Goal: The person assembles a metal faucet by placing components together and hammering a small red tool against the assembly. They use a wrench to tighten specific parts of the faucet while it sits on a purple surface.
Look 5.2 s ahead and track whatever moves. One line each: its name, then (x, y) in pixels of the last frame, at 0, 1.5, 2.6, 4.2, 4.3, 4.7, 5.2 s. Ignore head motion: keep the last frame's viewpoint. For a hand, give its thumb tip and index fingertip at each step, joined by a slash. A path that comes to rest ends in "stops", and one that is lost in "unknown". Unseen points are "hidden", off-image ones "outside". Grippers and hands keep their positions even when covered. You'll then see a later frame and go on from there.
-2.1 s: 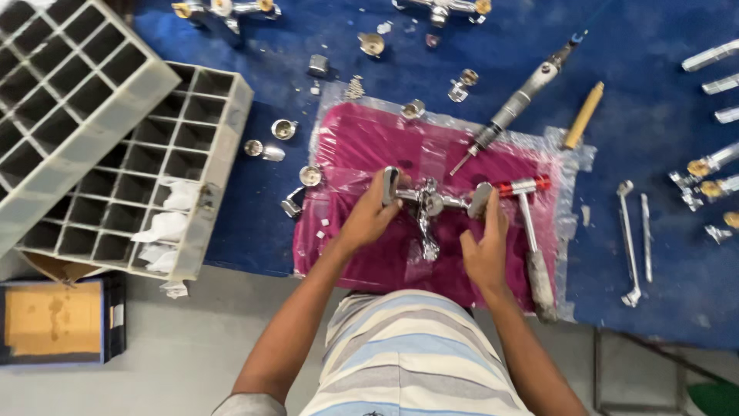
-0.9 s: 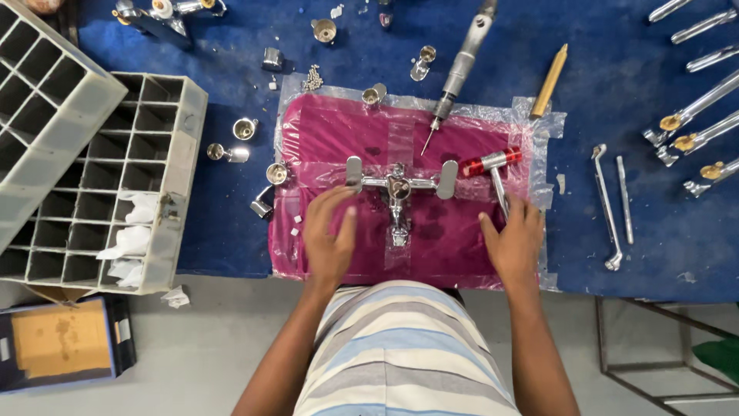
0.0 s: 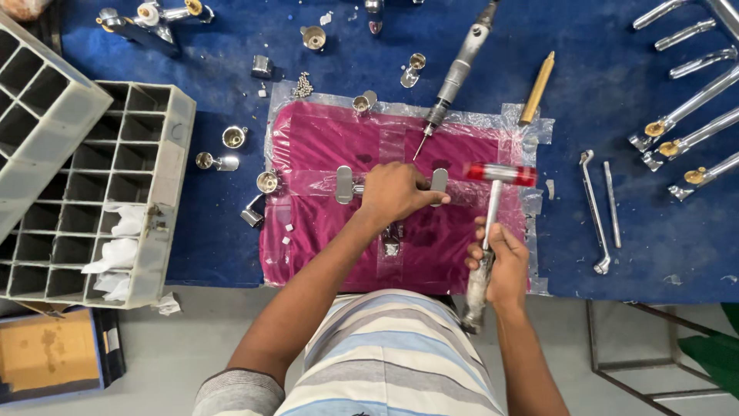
chrome faucet with two lever handles: (391, 195) (388, 197) (389, 191) outside outside stops
red-headed mallet: (490, 225) (519, 207) (503, 219) stops
left hand: (448, 203)/(424, 188) (439, 180)/(424, 180) (352, 201)/(349, 172) unknown
right hand: (493, 227)/(476, 222) (513, 209)/(510, 209) (388, 253)/(388, 218) outside outside outside (439, 152)/(426, 144)

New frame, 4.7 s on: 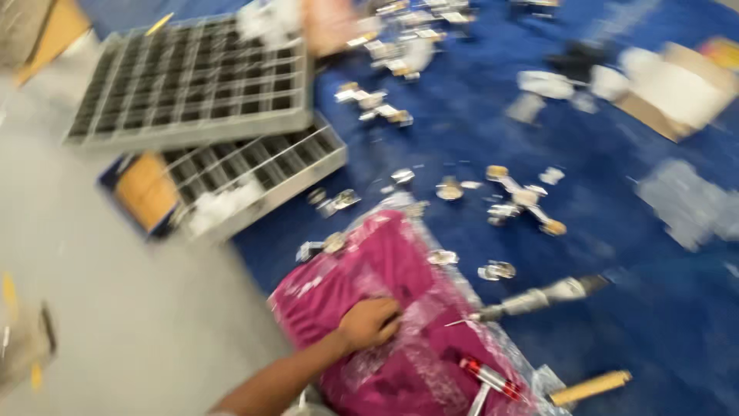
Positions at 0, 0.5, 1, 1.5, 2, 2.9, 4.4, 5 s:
chrome faucet body with brass valves: (524, 200) (524, 200) (524, 200) (440, 234) (343, 387) (332, 381) stops
chrome lever handle: (308, 250) (308, 250) (308, 250) (308, 250) (308, 250) (244, 297) (303, 376) (303, 318)
chrome lever handle: (333, 201) (333, 201) (333, 201) (333, 201) (333, 201) (333, 201) (298, 256) (246, 305)
left hand: (394, 325)/(394, 316) (250, 262)/(253, 246) (379, 255)/(406, 227) (440, 252)/(440, 244) outside (242, 332)/(248, 312) (254, 248)/(251, 224) (221, 315)/(212, 300)
right hand: (586, 282)/(590, 255) (425, 354)/(422, 337) outside outside outside outside (288, 341)/(290, 335) (278, 318)/(281, 295)

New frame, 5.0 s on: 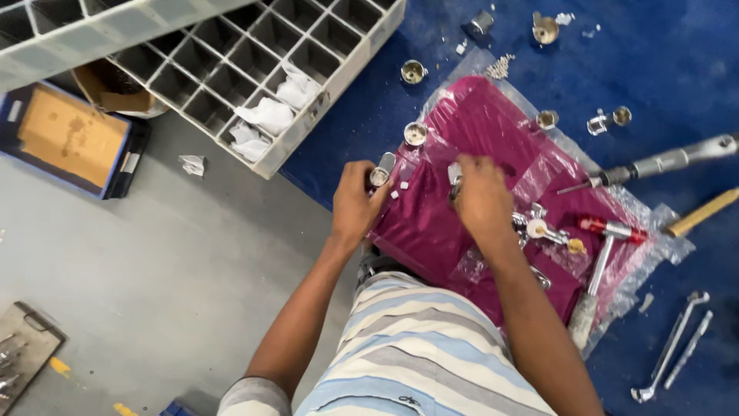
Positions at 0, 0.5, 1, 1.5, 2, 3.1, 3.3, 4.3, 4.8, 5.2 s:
chrome lever handle: (382, 171) (392, 161) (392, 161) (380, 161) (379, 157) (387, 165) (386, 166) (401, 160) (382, 180) (382, 161)
small white plastic insert: (395, 194) (405, 198) (417, 203) hidden hidden hidden hidden hidden hidden hidden
brass punch rod: (703, 213) (703, 213) (703, 213) (703, 213) (703, 213) (703, 213) (703, 213) (703, 213) (737, 217) (427, 171)
left hand: (389, 185)/(373, 169) (420, 192)/(422, 184) (392, 197)/(396, 187) (384, 181)/(380, 150) (384, 182)/(375, 136) (385, 182)/(379, 146) (382, 182)/(380, 148) (400, 180)/(395, 157) (386, 194)/(380, 172) (381, 182)/(372, 146)
right hand: (468, 182)/(463, 157) (428, 210)/(430, 191) (401, 200)/(404, 188) (381, 168)/(382, 154) (386, 168)/(386, 153) (394, 173)/(398, 160) (395, 177)/(400, 157) (730, 251)/outside (708, 230)/(711, 221) (406, 169)/(421, 152)

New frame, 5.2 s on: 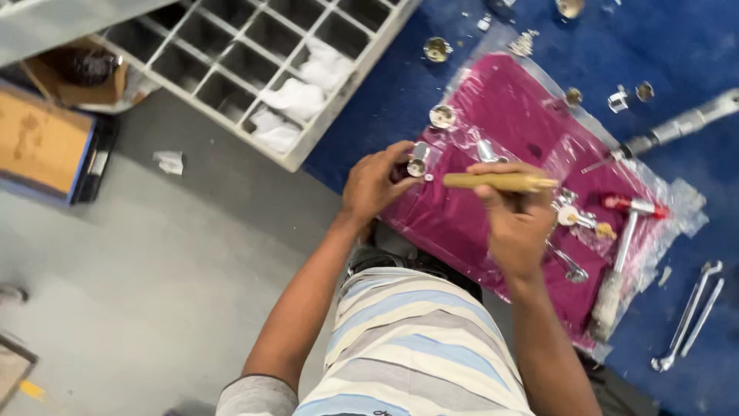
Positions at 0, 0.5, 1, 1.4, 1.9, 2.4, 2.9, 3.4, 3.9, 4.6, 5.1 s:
chrome faucet body with brass valves: (566, 217) (566, 217) (566, 217) (566, 217) (566, 217) (566, 217) (566, 217) (566, 217) (557, 218) (550, 216) (549, 219)
chrome lever handle: (488, 154) (488, 154) (488, 154) (488, 154) (488, 154) (498, 169) (450, 218) (507, 199) stops
chrome lever handle: (418, 161) (415, 159) (417, 162) (411, 170) (577, 292) (611, 315) (571, 298) (613, 247) (595, 236) (614, 253) (608, 251)
brass punch rod: (499, 181) (433, 163) (434, 166) outside (684, 241) stops
left hand: (416, 182)/(406, 145) (420, 183)/(411, 141) (420, 185)/(410, 149) (411, 167)/(412, 147) (592, 298)/(584, 284) (496, 183)/(516, 161) (466, 231)/(452, 204) (494, 213)/(518, 188) (507, 208)/(521, 190) (497, 206)/(513, 190) (499, 197)/(504, 194)
right hand: (477, 181)/(496, 163) (420, 168)/(426, 156) (420, 178)/(427, 162) outside (556, 332)/(585, 298) (630, 314)/(618, 299) (578, 305)/(571, 287) (603, 256)/(619, 231) (592, 252)/(601, 226) (607, 263)/(618, 237) (602, 262)/(612, 236)

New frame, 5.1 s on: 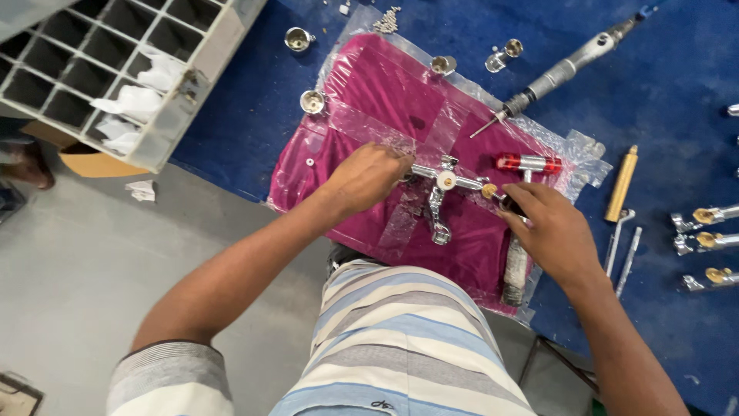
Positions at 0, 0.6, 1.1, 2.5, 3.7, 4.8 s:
chrome lever handle: (404, 169) (403, 162) (403, 156) (392, 178) (397, 166) (410, 151)
chrome lever handle: (506, 202) (493, 194) (488, 192) hidden (493, 187) (501, 173)
left hand: (393, 169)/(399, 166) (396, 174)/(403, 164) (391, 173)/(399, 164) (386, 191)/(389, 142) (382, 137)/(399, 150) (386, 170)/(394, 139)
right hand: (501, 215)/(506, 186) (489, 210)/(493, 180) (485, 206)/(490, 181) (502, 144)/(519, 119) (528, 175)/(508, 165) (513, 205)/(527, 180)

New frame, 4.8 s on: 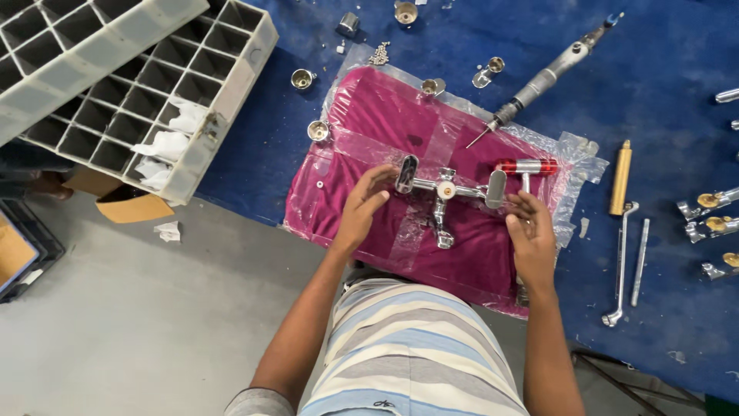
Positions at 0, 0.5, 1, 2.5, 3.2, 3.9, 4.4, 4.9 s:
red-headed mallet: (524, 216) (524, 216) (524, 216) (486, 289) (487, 249) (445, 252) (446, 261) (540, 249)
chrome faucet body with brass valves: (445, 192) (445, 192) (461, 217) (373, 291) (369, 285) (374, 281) (376, 285) (379, 290)
chrome lever handle: (406, 174) (407, 171) (425, 211) (363, 341) (362, 324) (373, 323) (377, 328) (342, 314)
chrome lever handle: (495, 190) (495, 188) (509, 224) (386, 234) (395, 247) (393, 246) (399, 248) (426, 264)
left hand: (387, 195)/(392, 166) (408, 180)/(416, 147) (441, 160)/(455, 174) (366, 243)/(386, 246) (388, 253)/(375, 271) (393, 245)/(378, 263) (397, 254)/(382, 268) (412, 264)/(397, 273)
right hand: (510, 218)/(520, 193) (488, 199)/(501, 189) (527, 210)/(517, 216) (486, 294)/(487, 290) (487, 266)/(486, 272) (450, 264)/(463, 267) (450, 267)/(464, 266) (536, 257)/(547, 252)

